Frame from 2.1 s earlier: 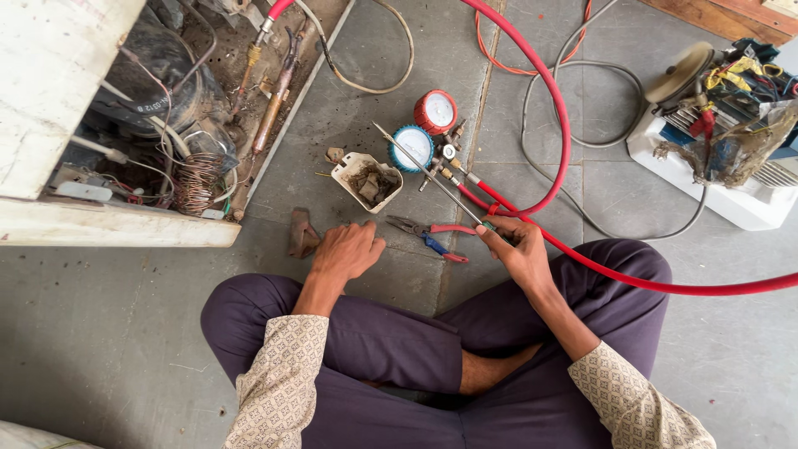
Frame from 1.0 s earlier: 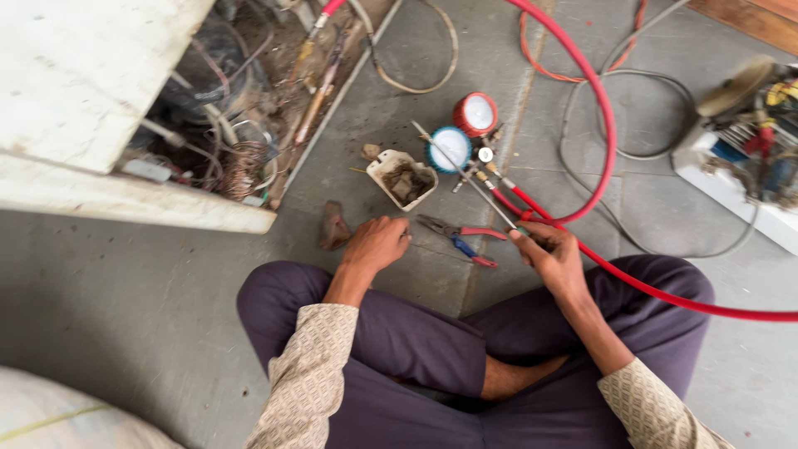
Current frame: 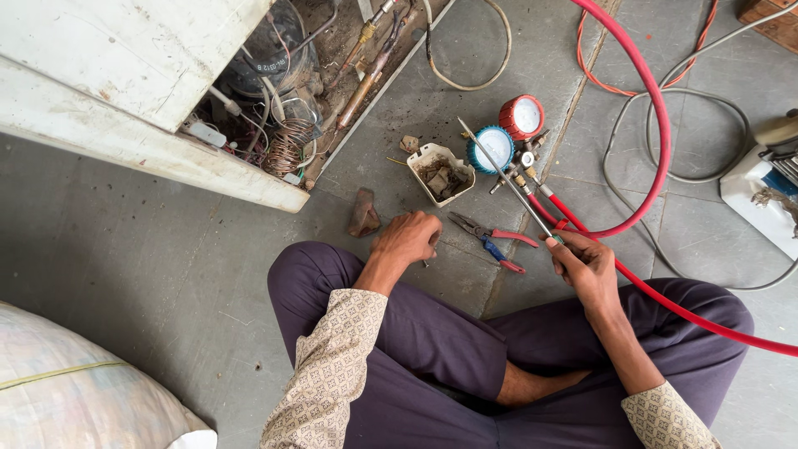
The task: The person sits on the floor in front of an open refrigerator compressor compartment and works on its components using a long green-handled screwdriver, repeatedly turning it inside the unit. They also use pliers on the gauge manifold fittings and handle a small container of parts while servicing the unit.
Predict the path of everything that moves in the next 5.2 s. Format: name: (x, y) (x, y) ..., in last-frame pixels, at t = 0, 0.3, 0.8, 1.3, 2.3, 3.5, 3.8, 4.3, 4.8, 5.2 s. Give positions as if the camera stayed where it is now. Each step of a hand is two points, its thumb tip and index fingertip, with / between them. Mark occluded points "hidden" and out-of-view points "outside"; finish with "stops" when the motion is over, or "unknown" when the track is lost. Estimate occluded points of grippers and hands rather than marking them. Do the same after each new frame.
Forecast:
green-handled screwdriver: (521, 197) (520, 196) (519, 199) (519, 197) (522, 195) (529, 191) (539, 192) (534, 198) (552, 202) (555, 200)
left hand: (433, 256)/(428, 244) (424, 278)/(427, 251) (423, 252)/(418, 237) (429, 267)/(419, 248) (436, 243)/(425, 241) (438, 247)/(426, 242) (438, 252)/(424, 246) (439, 252)/(424, 247) (444, 252)/(424, 248) (397, 285)/(384, 281)
right hand: (550, 240)/(542, 238) (550, 241)/(541, 238) (551, 242)/(544, 239) (550, 241)/(542, 239) (554, 242)/(546, 236) (550, 248)/(544, 257) (547, 250)/(550, 261) (540, 254)/(542, 261) (591, 238)/(554, 232) (556, 289)/(541, 270)

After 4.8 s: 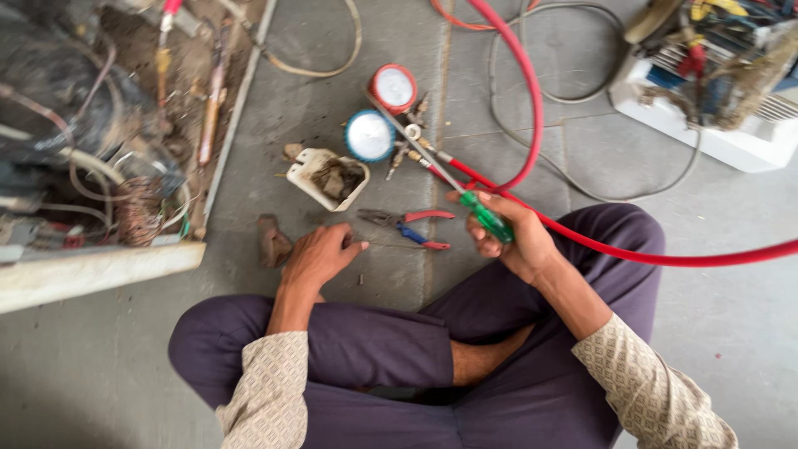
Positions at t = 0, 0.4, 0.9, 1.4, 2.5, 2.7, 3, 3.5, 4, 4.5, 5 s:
green-handled screwdriver: (438, 168) (432, 169) (500, 283) (460, 222) (417, 193) (452, 202) (461, 175) (449, 155) (481, 147) (469, 146) (458, 144)
small white plastic parts container: (329, 178) (329, 178) (329, 178) (329, 178) (329, 178) (329, 178) (329, 178) (329, 178) (325, 175) (280, 157) (283, 160)
left hand: (365, 246)/(345, 248) (300, 312)/(287, 311) (315, 380)/(307, 383) (316, 413)/(309, 413) (328, 393)/(323, 387) (331, 378)/(326, 370) (366, 284)/(368, 276) (390, 170)/(398, 183) (381, 192)/(360, 184) (341, 161)/(326, 140) (382, 140)/(388, 147)
right hand: (483, 195)/(452, 198) (458, 262)/(442, 245) (422, 285)/(410, 288) (422, 292)/(401, 326) (423, 279)/(395, 302) (433, 260)/(399, 289) (433, 254)/(409, 262) (456, 234)/(445, 238) (470, 212)/(462, 221) (464, 217)/(460, 226) (465, 212)/(456, 229)

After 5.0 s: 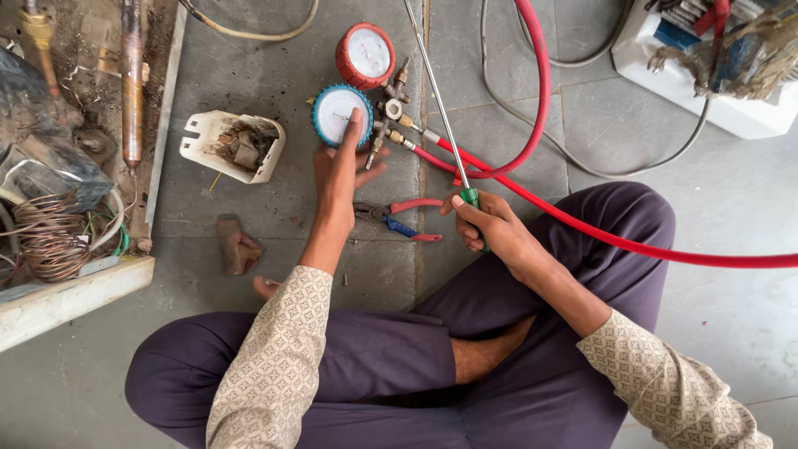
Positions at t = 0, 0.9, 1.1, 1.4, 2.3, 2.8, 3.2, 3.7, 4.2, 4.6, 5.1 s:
green-handled screwdriver: (444, 118) (455, 63) (447, 38) (448, 52) stops
red and blue pliers: (391, 217) (391, 217) (391, 217) (391, 217) (395, 219) (391, 202) (393, 195) (394, 193) (380, 206) (397, 202) (410, 190)
left hand: (354, 116)/(359, 121) (329, 104)/(343, 112) (321, 106)/(334, 108) (311, 118)/(328, 112) (311, 99)/(317, 101) (311, 99)/(325, 103) (312, 97)/(329, 102) (310, 95)/(318, 101) (317, 99)/(337, 107) stops
right hand: (454, 197)/(444, 215) (459, 159)/(446, 132) (454, 142)/(432, 112) (409, 221)/(402, 185) (390, 236)/(387, 242) (387, 218)/(388, 218) (386, 208)/(397, 211) (381, 209)/(398, 215) (349, 233)/(370, 230) (389, 216)/(385, 217) (405, 205)/(416, 213)

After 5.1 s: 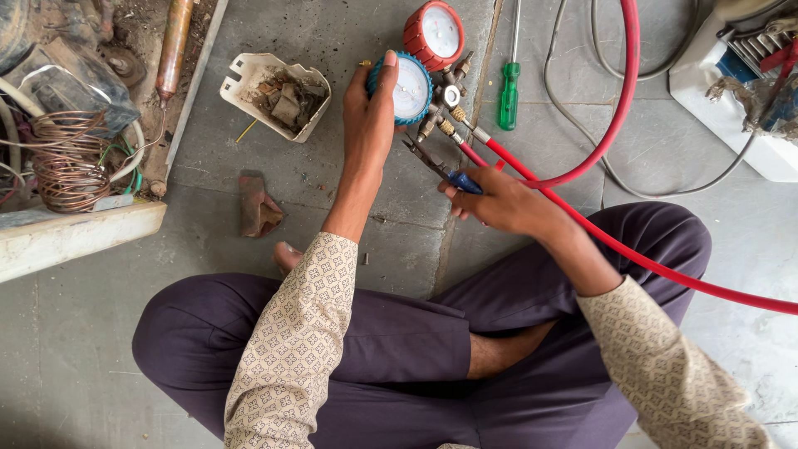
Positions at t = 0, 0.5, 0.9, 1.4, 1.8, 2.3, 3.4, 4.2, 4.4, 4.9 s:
red and blue pliers: (450, 177) (448, 161) (447, 162) (445, 173) (448, 166) (449, 163) (448, 156) (447, 146) (448, 147) (450, 164)
right hand: (445, 191)/(450, 201) (448, 179)/(465, 195) (440, 178)/(473, 197) (432, 187)/(449, 200) (441, 182)/(458, 201) (443, 175)/(459, 198) (442, 173)/(469, 191) (443, 158)/(480, 176) (447, 162)/(481, 163) (447, 181)/(476, 194)

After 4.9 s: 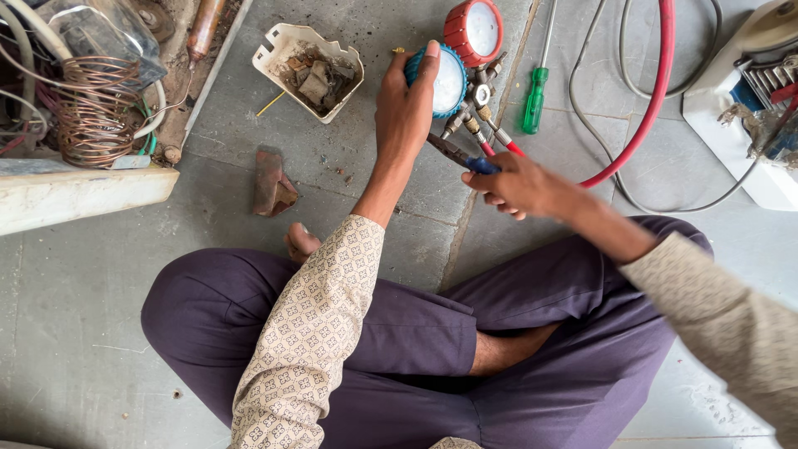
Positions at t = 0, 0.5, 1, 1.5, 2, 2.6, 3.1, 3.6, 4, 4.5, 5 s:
red and blue pliers: (471, 162) (465, 174) (468, 195) (466, 187) (469, 180) (464, 184) (462, 185) (478, 168) (468, 187) (477, 174) (475, 190)
left hand: (433, 49)/(431, 65) (429, 49)/(427, 62) (422, 50)/(424, 63) (424, 50)/(424, 61) (421, 51)/(425, 64) (415, 51)/(421, 64) (421, 50)/(424, 60) (432, 52)/(428, 63) (430, 53)/(433, 65) (432, 57)/(427, 66) (426, 52)/(428, 62)
right hand: (466, 179)/(493, 195) (461, 189)/(457, 195) (465, 209)/(464, 229) (460, 200)/(466, 219) (464, 193)/(477, 204) (457, 196)/(466, 214) (455, 194)/(461, 212) (470, 178)/(500, 197) (458, 196)/(467, 211) (468, 186)/(488, 196) (468, 201)/(467, 200)

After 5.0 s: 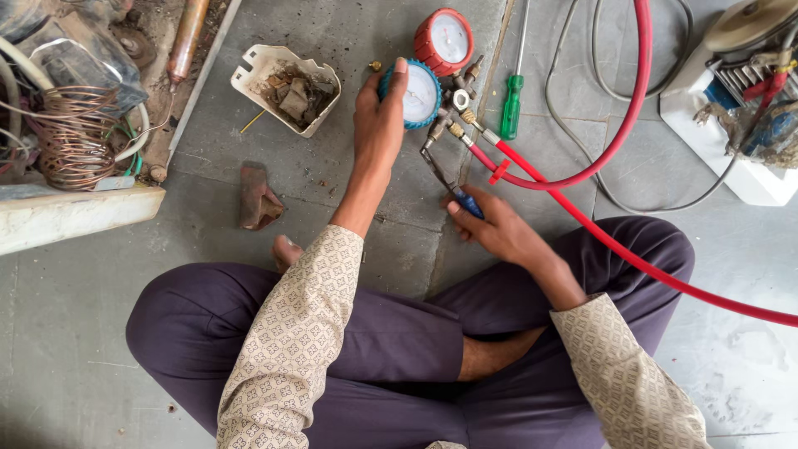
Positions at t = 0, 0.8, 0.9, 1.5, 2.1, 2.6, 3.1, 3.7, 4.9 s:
red and blue pliers: (456, 195) (450, 193) (449, 193) (439, 194) (432, 192) (430, 194) (429, 195) (436, 192) (423, 223)
left hand: (399, 64)/(404, 73) (391, 61)/(405, 80) (392, 61)/(405, 79) (395, 57)/(407, 76) (390, 54)/(405, 81) (391, 56)/(401, 88) (391, 57)/(404, 86) (396, 56)/(404, 83) (393, 78)/(382, 67)
right hand: (449, 206)/(450, 205) (444, 211)/(436, 199) (442, 209)/(428, 195) (430, 208)/(413, 194) (423, 205)/(405, 191) (421, 207)/(401, 188) (422, 204)/(410, 213) (430, 203)/(435, 222) (415, 252)/(428, 208)

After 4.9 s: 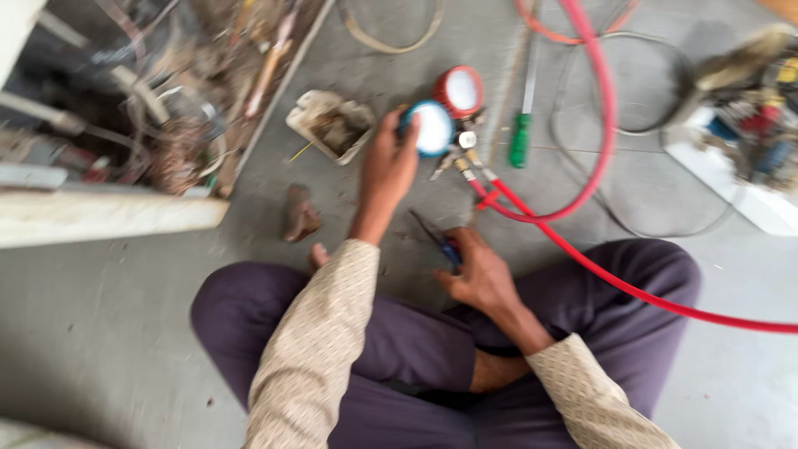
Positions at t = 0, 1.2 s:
green-handled screwdriver: (529, 95) (529, 119)
red and blue pliers: (444, 247) (442, 222)
left hand: (418, 119)/(410, 111) (418, 159)/(400, 160)
right hand: (435, 272)/(449, 233) (530, 154)/(529, 135)

